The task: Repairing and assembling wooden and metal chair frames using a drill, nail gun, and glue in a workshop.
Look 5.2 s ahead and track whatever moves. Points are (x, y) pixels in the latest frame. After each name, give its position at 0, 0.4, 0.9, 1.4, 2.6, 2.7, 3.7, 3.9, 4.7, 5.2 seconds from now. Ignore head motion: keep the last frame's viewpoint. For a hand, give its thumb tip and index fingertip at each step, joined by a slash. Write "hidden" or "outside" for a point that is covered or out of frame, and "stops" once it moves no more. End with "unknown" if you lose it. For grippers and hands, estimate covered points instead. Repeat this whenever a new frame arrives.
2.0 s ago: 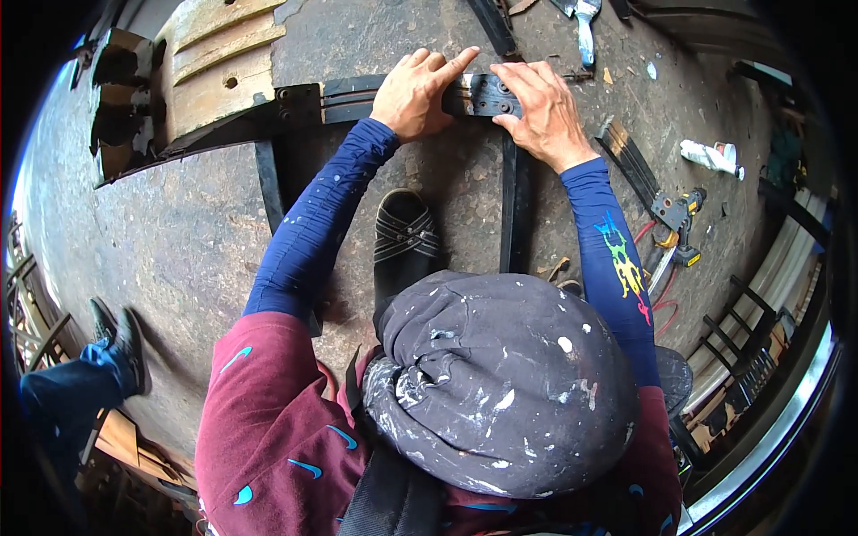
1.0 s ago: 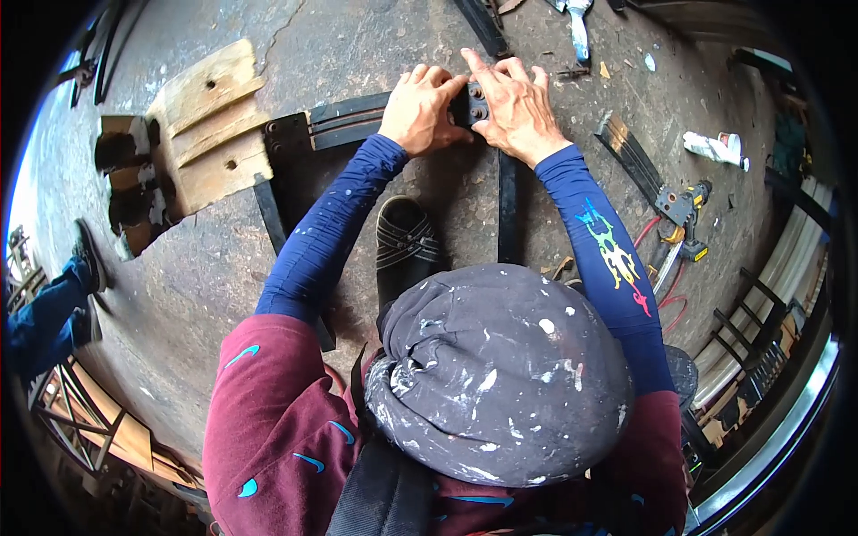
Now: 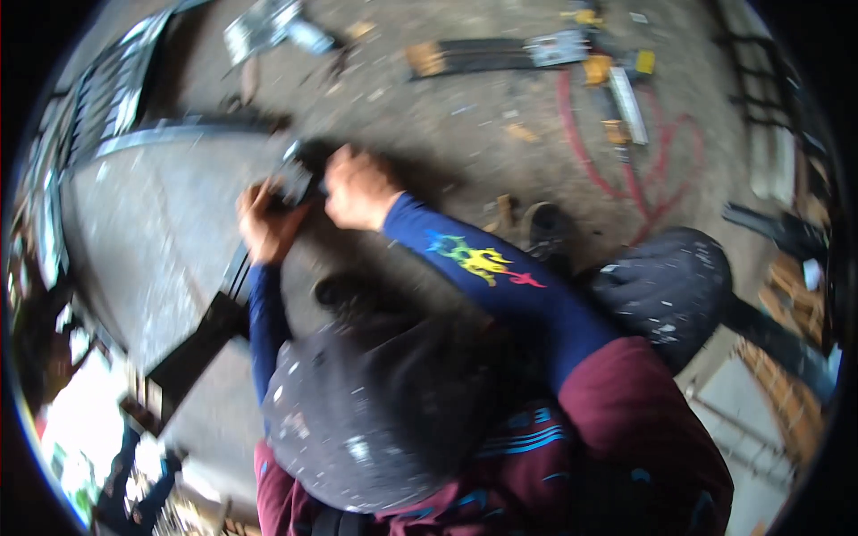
black wooden chair frame: (225, 301) (230, 287) (240, 273) (231, 275) (229, 282) stops
slat with bolted metal plate: (294, 181) (278, 173) (307, 148) (296, 152) (313, 169) (315, 172) (313, 175) (314, 176) (313, 179) (317, 172)
yellow pneumatic nail gun: (609, 94) (602, 76) (639, 75) (562, 87) (517, 170) stops
left hand: (301, 209)/(276, 185) (294, 194)/(268, 173) (308, 180)/(285, 153) (301, 187)/(274, 156) (311, 198)/(286, 167) (311, 200)/(287, 169) (309, 202)/(284, 166) (313, 205)/(287, 166) (311, 204)/(288, 168) (308, 209)/(286, 173)
right hand: (332, 199)/(339, 171) (599, 93)/(612, 88) (645, 92)/(649, 87) (612, 110)/(579, 67) (345, 186)/(287, 144) (343, 186)/(286, 145) (322, 188)/(288, 169) (325, 189)/(290, 170) (324, 191)/(291, 172) (418, 167)/(407, 110)

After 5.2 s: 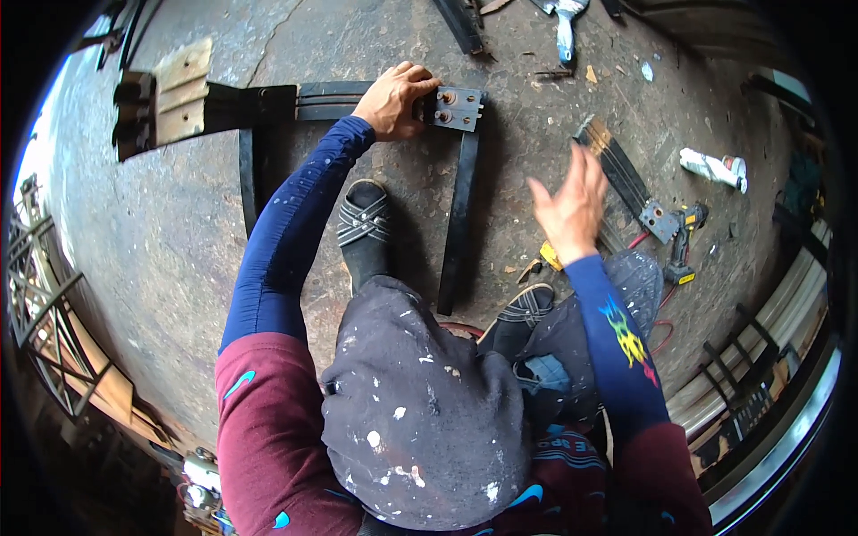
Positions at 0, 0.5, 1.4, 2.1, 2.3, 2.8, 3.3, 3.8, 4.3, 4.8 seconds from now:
black wooden chair frame: (298, 102) (303, 101) (300, 107) (283, 122) (259, 146) (230, 172) (145, 104) hidden hidden hidden
slat with bolted metal plate: (457, 109) (458, 109) (448, 128) (424, 205) (427, 247) (431, 278) (518, 264) hidden hidden hidden
yellow pneumatic nail gun: (552, 255) (580, 248) (587, 253) stops
left hand: (417, 121)/(438, 82) (419, 116)/(444, 80) (404, 133)/(411, 97) (391, 195)/(400, 166) (392, 229)/(405, 187) (391, 252)/(404, 198) (436, 212)/(456, 145) unknown
right hand: (527, 193)/(565, 158) (566, 280)/(586, 266) (441, 127)/(486, 118) (417, 210)/(493, 184) (412, 256)/(501, 225) (410, 289)/(514, 252) (486, 288)/(643, 230) unknown

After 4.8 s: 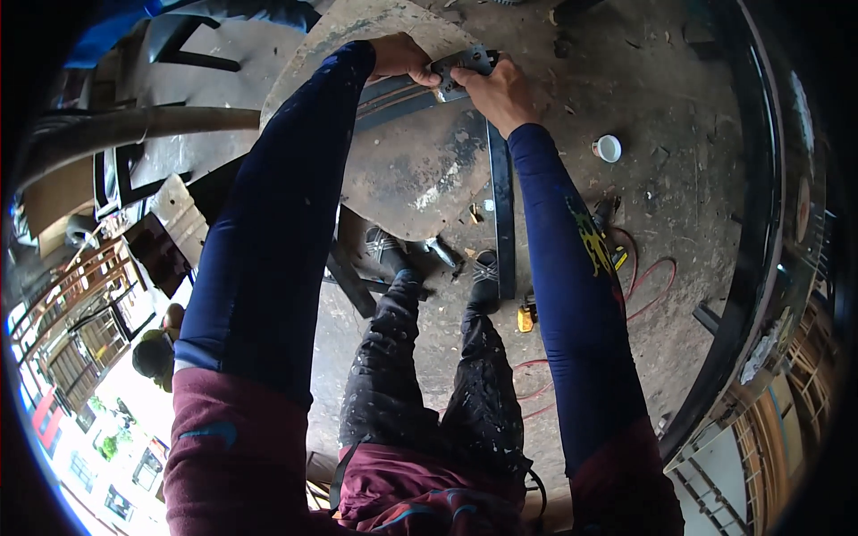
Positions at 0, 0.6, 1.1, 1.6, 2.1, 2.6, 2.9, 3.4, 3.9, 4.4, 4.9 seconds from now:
black wooden chair frame: (225, 181) (296, 134) (304, 137) (315, 132) (315, 131) stops
left hand: (442, 86)/(432, 78) (434, 67)/(434, 44) (423, 121)/(402, 57) (454, 105)/(438, 61) (453, 103)/(437, 60) (448, 103)/(436, 59) (437, 106)/(412, 45) (435, 103)/(409, 35) (436, 108)/(416, 41) stops
right hand: (454, 72)/(492, 65) (447, 83)/(480, 78) (450, 80)/(488, 58) (490, 160)/(522, 117) (503, 152)/(526, 108) (480, 104)/(492, 39) (494, 84)/(468, 42) (488, 73)/(458, 35) (481, 93)/(451, 57) stops

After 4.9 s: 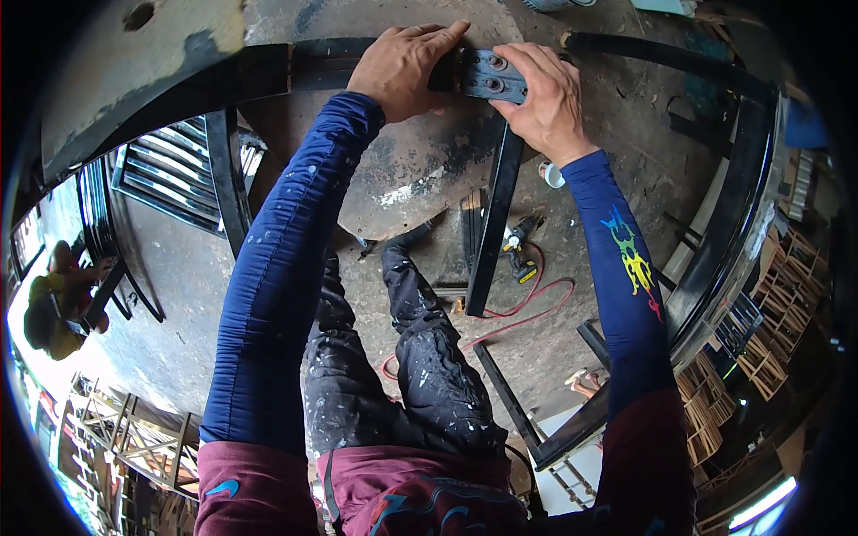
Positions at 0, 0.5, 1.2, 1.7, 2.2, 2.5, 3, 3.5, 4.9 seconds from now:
black wooden chair frame: (291, 67) (290, 68) (293, 66) (302, 61) (285, 76) (268, 97) (356, 41) (280, 184) (297, 64)
slat with bolted metal plate: (495, 75) (490, 76) (501, 81) (496, 90) (489, 97) (480, 90) (466, 79) hidden (479, 75)
yellow pneumatic nail gun: (453, 297) (453, 297) (453, 297) (453, 297) (453, 297) (453, 297) (453, 297) (453, 297) (533, 395)
left hand: (442, 96)/(466, 19) (457, 95)/(467, 38) (456, 92)/(476, 44) (452, 100)/(478, 50) (447, 105)/(471, 56) unknown
right hand: (500, 96)/(499, 50) (494, 97)/(490, 52) (498, 107)/(525, 48) (513, 128)/(574, 56) (469, 208)/(513, 170) (468, 203)/(511, 169) (480, 339)/(486, 335) (430, 323)/(440, 316) (481, 405)/(483, 401)

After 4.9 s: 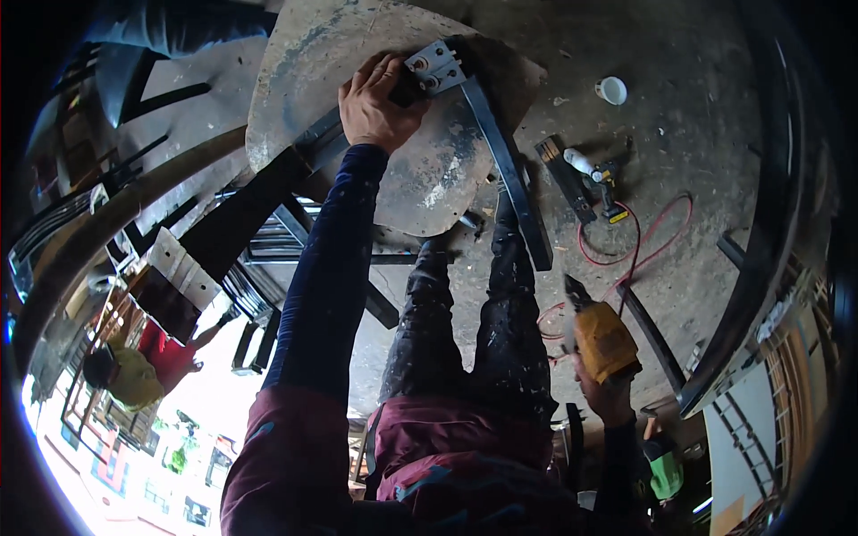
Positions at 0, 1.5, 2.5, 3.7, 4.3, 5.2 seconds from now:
black wooden chair frame: (303, 155) (302, 157) (284, 172) (341, 135) (366, 93) (485, 114)
yellow pneumatic nail gun: (603, 342) (414, 198) (414, 198) (416, 181) (385, 150) (395, 119)
left hand: (421, 101)/(400, 58) (426, 96)/(407, 56) (420, 57)/(410, 35) (425, 60)/(400, 50) (423, 64)/(399, 46) (435, 70)/(413, 46)
right hand: (572, 356)/(576, 352) (447, 76)/(421, 20) (435, 73)/(426, 50) (423, 211)/(442, 173) (404, 178)/(416, 157) (402, 150)/(416, 142)

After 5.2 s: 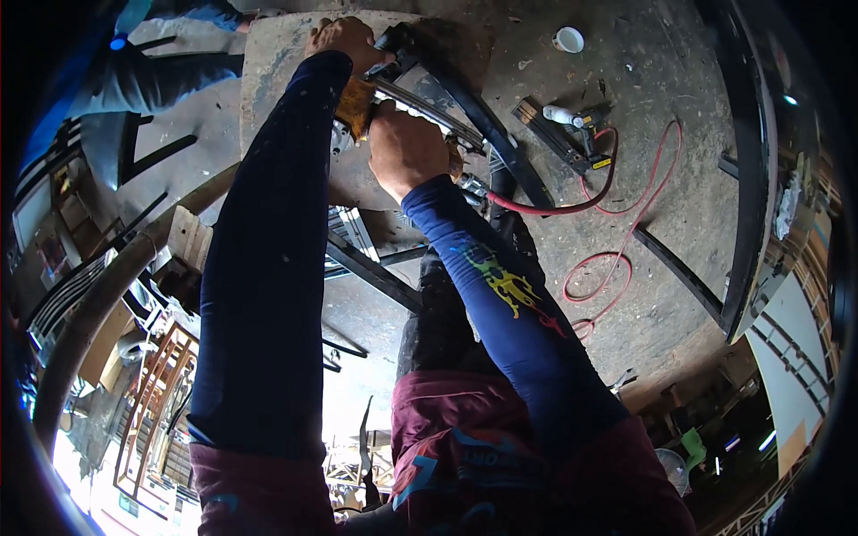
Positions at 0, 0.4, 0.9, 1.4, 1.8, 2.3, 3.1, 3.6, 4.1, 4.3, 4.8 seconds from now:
black wooden chair frame: (449, 87) (455, 91) (460, 89) (302, 158) (308, 160) (314, 143) (322, 148) (319, 151) (316, 140) (318, 143) (324, 147)
slat with bolted metal plate: (386, 59) (393, 56) (395, 54) (412, 54) (402, 52) (399, 45) (401, 41) (401, 44) (395, 43) (395, 46) (383, 69)
yellow pneumatic nail gun: (365, 107) (370, 120) (369, 113) (596, 121) outside (315, 17) (322, 55) (328, 62) (333, 68) (334, 72) (285, 61)
left hand: (391, 60)/(368, 46) (390, 59)/(365, 43) (390, 57)/(366, 44) (399, 59)/(364, 67) (398, 51)/(403, 67) (395, 48)/(411, 57) (400, 48)/(414, 60) (399, 46)/(414, 60) (400, 45)/(413, 57) (400, 48)/(410, 60) (381, 75)/(390, 94)
right hand: (379, 133)/(389, 123) (392, 143)/(400, 127) (394, 140)/(402, 130) (587, 161)/(580, 134) outside (363, 11)/(365, 0) (330, 27)/(336, 17) (330, 35)/(328, 24) (333, 44)/(338, 29) (333, 45)/(341, 29) (322, 45)/(316, 29)

